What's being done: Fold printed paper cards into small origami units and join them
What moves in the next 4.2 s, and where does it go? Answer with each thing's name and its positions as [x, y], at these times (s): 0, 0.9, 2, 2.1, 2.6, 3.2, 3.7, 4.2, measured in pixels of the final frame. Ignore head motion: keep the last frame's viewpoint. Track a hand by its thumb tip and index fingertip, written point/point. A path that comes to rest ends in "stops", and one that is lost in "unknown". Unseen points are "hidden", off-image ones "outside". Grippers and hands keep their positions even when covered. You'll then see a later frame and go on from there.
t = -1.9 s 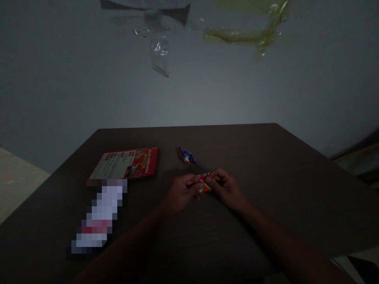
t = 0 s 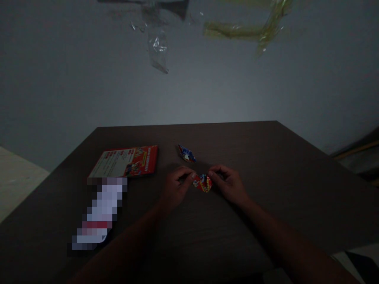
red folded paper boat: [203, 182] [199, 171] [200, 176] [200, 176] [200, 177] [201, 177] [199, 176] [197, 177]
left hand: [195, 175]/[197, 176] [182, 167]/[184, 169] [183, 174]/[182, 176] [184, 174]/[182, 176] [184, 176]/[189, 173] [193, 181]/[196, 178] [196, 180]/[199, 176] [195, 179]/[197, 178]
right hand: [210, 173]/[208, 174] [218, 167]/[218, 169] [214, 171]/[216, 174] [214, 171]/[216, 174] [213, 172]/[214, 169] [212, 180]/[207, 177] stops

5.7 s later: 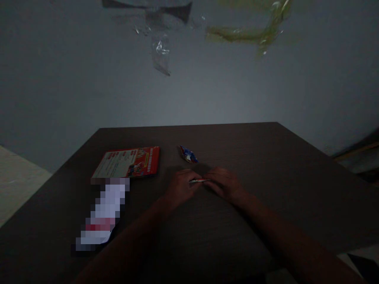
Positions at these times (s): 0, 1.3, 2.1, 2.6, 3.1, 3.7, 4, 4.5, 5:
red folded paper boat: [199, 181] [204, 180] [203, 182] [203, 181] [204, 183] [201, 180] [201, 180] [206, 177] [205, 177]
left hand: [200, 182]/[202, 182] [202, 182]/[204, 180] [204, 184]/[207, 182] [204, 184]/[206, 183] [205, 184]/[207, 184] [201, 183]/[203, 179] [201, 185]/[201, 173] [204, 186]/[203, 174] [205, 184]/[205, 168]
right hand: [206, 185]/[202, 181] [209, 183]/[206, 182] [209, 184]/[206, 183] [209, 185]/[205, 183] [209, 185]/[206, 185] [211, 180]/[209, 179] [210, 179]/[208, 177] [209, 185]/[207, 170] [206, 179]/[204, 172]

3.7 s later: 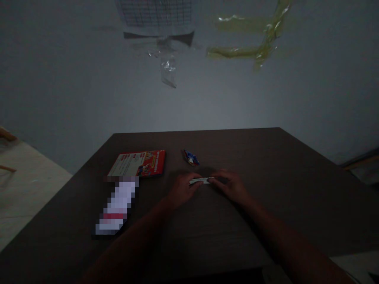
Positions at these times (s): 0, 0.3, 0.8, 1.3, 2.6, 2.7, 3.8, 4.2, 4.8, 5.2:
left hand: [201, 183]/[203, 180] [201, 185]/[202, 174] [204, 185]/[204, 175] [205, 183]/[206, 170] [204, 180]/[207, 178] [206, 182]/[207, 179] [203, 177]/[201, 188] [204, 177]/[203, 178] [209, 185]/[209, 178] [205, 184]/[208, 176]
right hand: [210, 180]/[208, 179] [210, 180]/[208, 178] [209, 185]/[208, 172] [206, 180]/[204, 174] [207, 178]/[213, 186] [207, 180]/[209, 187] [206, 183]/[209, 192] [207, 179]/[211, 188] [208, 179]/[207, 184] [208, 181]/[211, 187]

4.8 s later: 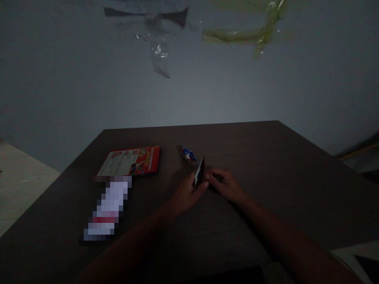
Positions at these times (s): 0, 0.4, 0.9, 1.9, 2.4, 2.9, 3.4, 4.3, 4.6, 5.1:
left hand: [207, 183]/[207, 175] [203, 181]/[206, 173] [198, 176]/[198, 182] [200, 174]/[205, 177] [195, 169]/[203, 170] [200, 173]/[205, 175] [198, 172]/[203, 176] [197, 169]/[201, 173] [196, 169]/[198, 172] [200, 176]/[200, 173]
right hand: [206, 177]/[205, 181] [206, 178]/[209, 185] [205, 179]/[208, 184] [202, 177]/[203, 182] [206, 179]/[202, 173] [207, 178]/[200, 177] [206, 180]/[200, 182] [201, 179]/[195, 177] [202, 177]/[198, 177] [206, 179]/[203, 182]

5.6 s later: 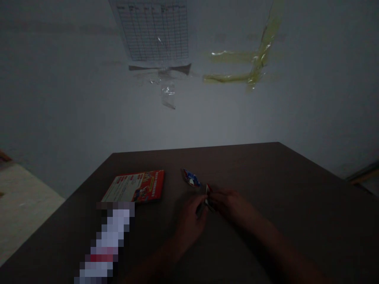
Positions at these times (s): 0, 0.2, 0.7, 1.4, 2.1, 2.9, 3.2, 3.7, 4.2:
red folded paper boat: [208, 197] [211, 200] [211, 199] [206, 180] stops
left hand: [208, 209]/[211, 198] [203, 200]/[202, 187] [203, 189]/[196, 183] [196, 192]/[194, 189] [198, 193]/[193, 186] [179, 197]/[175, 201] [154, 200]/[154, 199] [152, 194]/[153, 197] [153, 193]/[152, 196]
right hand: [213, 202]/[210, 204] [218, 213]/[214, 204] [216, 211]/[214, 204] [209, 189]/[208, 186] [209, 192]/[207, 185] [204, 203]/[209, 207] [201, 209]/[205, 211] stops

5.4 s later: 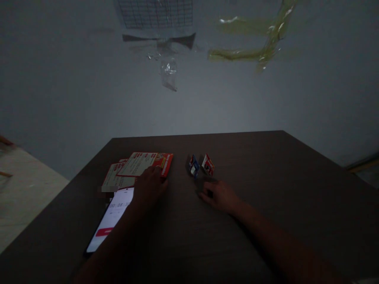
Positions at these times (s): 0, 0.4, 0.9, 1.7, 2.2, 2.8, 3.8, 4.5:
red and blue printed paper card: [146, 164] [146, 165] [195, 183] [219, 188] [230, 179] [230, 180] [215, 161] [223, 182]
left hand: [165, 179]/[162, 170] [161, 170]/[160, 174] [200, 191]/[195, 194] [209, 203]/[200, 203] [202, 176]/[192, 164] [202, 173]/[192, 160] [194, 170]/[191, 158] [197, 182]/[193, 174]
right hand: [201, 194]/[205, 196] [201, 194]/[206, 196] [208, 185]/[196, 193] [219, 189]/[214, 184] [226, 177]/[226, 174] [226, 177]/[225, 174] [216, 157]/[211, 155] [222, 182]/[216, 179]

